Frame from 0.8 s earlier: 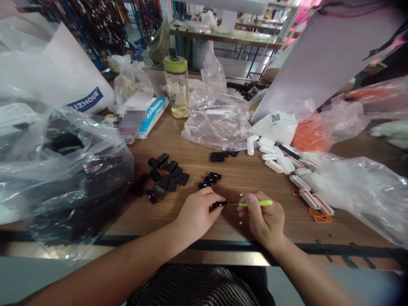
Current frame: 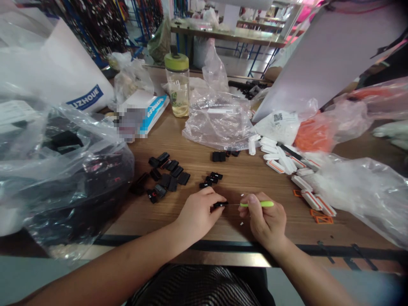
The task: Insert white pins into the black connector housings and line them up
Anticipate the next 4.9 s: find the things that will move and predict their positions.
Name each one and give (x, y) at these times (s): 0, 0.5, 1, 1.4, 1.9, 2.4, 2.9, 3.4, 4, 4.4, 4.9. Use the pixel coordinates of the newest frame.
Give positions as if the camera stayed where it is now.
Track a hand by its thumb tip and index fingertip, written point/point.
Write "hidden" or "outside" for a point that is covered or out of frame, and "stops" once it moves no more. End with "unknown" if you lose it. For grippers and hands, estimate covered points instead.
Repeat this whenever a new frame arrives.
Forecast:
green-handled needle tool: (259, 204) (258, 209) (276, 210) (277, 213) (280, 212) (278, 212) (283, 212) (289, 213) (296, 203) (300, 197) (300, 197)
black connector housing: (215, 156) (215, 156) (215, 156) (215, 156) (215, 156) (215, 156) (215, 156) (214, 169) (220, 205) (223, 209) (222, 209)
left hand: (222, 207)/(228, 203) (221, 207)/(227, 203) (221, 208)/(226, 206) (210, 197)/(210, 183) (199, 182)/(204, 180) (187, 198)/(190, 187) (208, 169)/(215, 169) (212, 174)/(218, 164) (219, 208)/(225, 206) (222, 211)/(225, 209) (221, 211)/(224, 209)
right hand: (249, 197)/(242, 206) (244, 203)/(238, 211) (261, 201)/(250, 206) (262, 203)/(251, 208) (263, 203)/(252, 207) (260, 203)/(251, 208) (265, 202)/(255, 207) (270, 199)/(258, 204) (277, 197)/(276, 192) (244, 192)/(244, 198) (252, 190)/(249, 192)

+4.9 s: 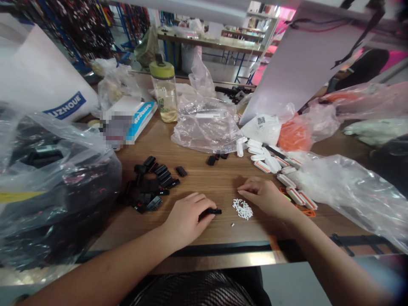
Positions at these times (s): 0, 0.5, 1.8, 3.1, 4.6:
right hand: (241, 191)/(238, 193) (229, 203)/(228, 207) (233, 206)/(227, 204) (241, 196)/(243, 205) (223, 214)/(219, 214)

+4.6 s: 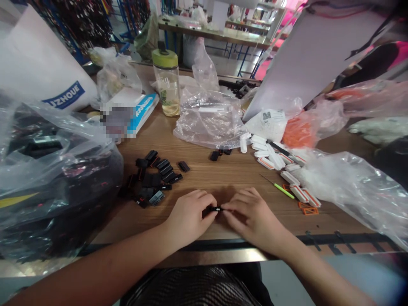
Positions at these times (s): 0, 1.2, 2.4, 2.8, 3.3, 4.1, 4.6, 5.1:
black connector housing: (214, 156) (215, 185) (209, 195) (212, 197) (214, 198) (210, 199) (211, 199) (214, 199)
left hand: (214, 212)/(215, 211) (209, 195)/(211, 186) (206, 199)/(208, 196) (209, 199)/(214, 196) (211, 201)/(212, 200) stops
right hand: (227, 210)/(223, 210) (213, 179)/(215, 184) (258, 193)/(256, 199) (258, 193)/(257, 198) (234, 194)/(233, 199) (219, 200)/(220, 204) (221, 200)/(215, 197) (241, 186)/(236, 187)

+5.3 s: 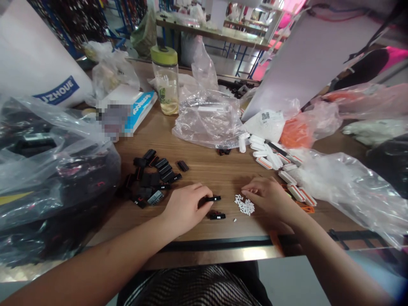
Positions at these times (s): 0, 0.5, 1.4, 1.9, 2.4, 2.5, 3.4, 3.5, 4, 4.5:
black connector housing: (221, 151) (221, 151) (221, 151) (221, 151) (212, 172) (215, 181) (209, 191) stops
left hand: (210, 202)/(210, 200) (210, 202)/(210, 201) (210, 202)/(210, 202) (210, 207)/(211, 204) (204, 187)/(210, 171) (209, 191)/(216, 177) (209, 194)/(213, 189) stops
right hand: (244, 191)/(243, 194) (237, 194)/(238, 199) (218, 203)/(220, 209) (234, 162)/(232, 160) (212, 169)/(217, 176) (213, 180)/(216, 185) (254, 191)/(252, 196) (256, 190)/(251, 192) (255, 185)/(248, 187) (252, 185)/(255, 194)

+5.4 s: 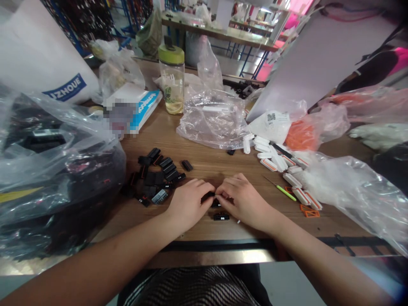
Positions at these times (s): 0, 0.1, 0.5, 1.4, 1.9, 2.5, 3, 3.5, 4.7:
right hand: (218, 195)/(220, 199) (218, 194)/(219, 199) (220, 192)/(221, 196) (220, 192)/(221, 197) (218, 193)/(221, 198) (234, 192)/(227, 192) (263, 195)/(268, 206) (262, 191)/(257, 191) (219, 195)/(218, 198)

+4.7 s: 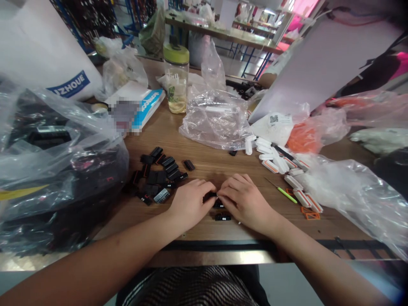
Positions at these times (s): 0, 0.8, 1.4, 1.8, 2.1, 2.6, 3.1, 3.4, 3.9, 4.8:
black connector housing: (233, 152) (231, 154) (217, 187) (214, 186) (215, 187) (214, 187) stops
left hand: (214, 197)/(214, 196) (213, 202)/(216, 198) (215, 190)/(222, 182) (210, 190)/(215, 180) (211, 189)/(216, 182) (211, 190)/(212, 185) (211, 190)/(214, 187) stops
right hand: (221, 195)/(220, 199) (230, 158)/(229, 155) (226, 190)/(217, 172) (247, 196)/(247, 204) (249, 193)/(248, 199) (250, 193)/(252, 202) (222, 188)/(222, 192) stops

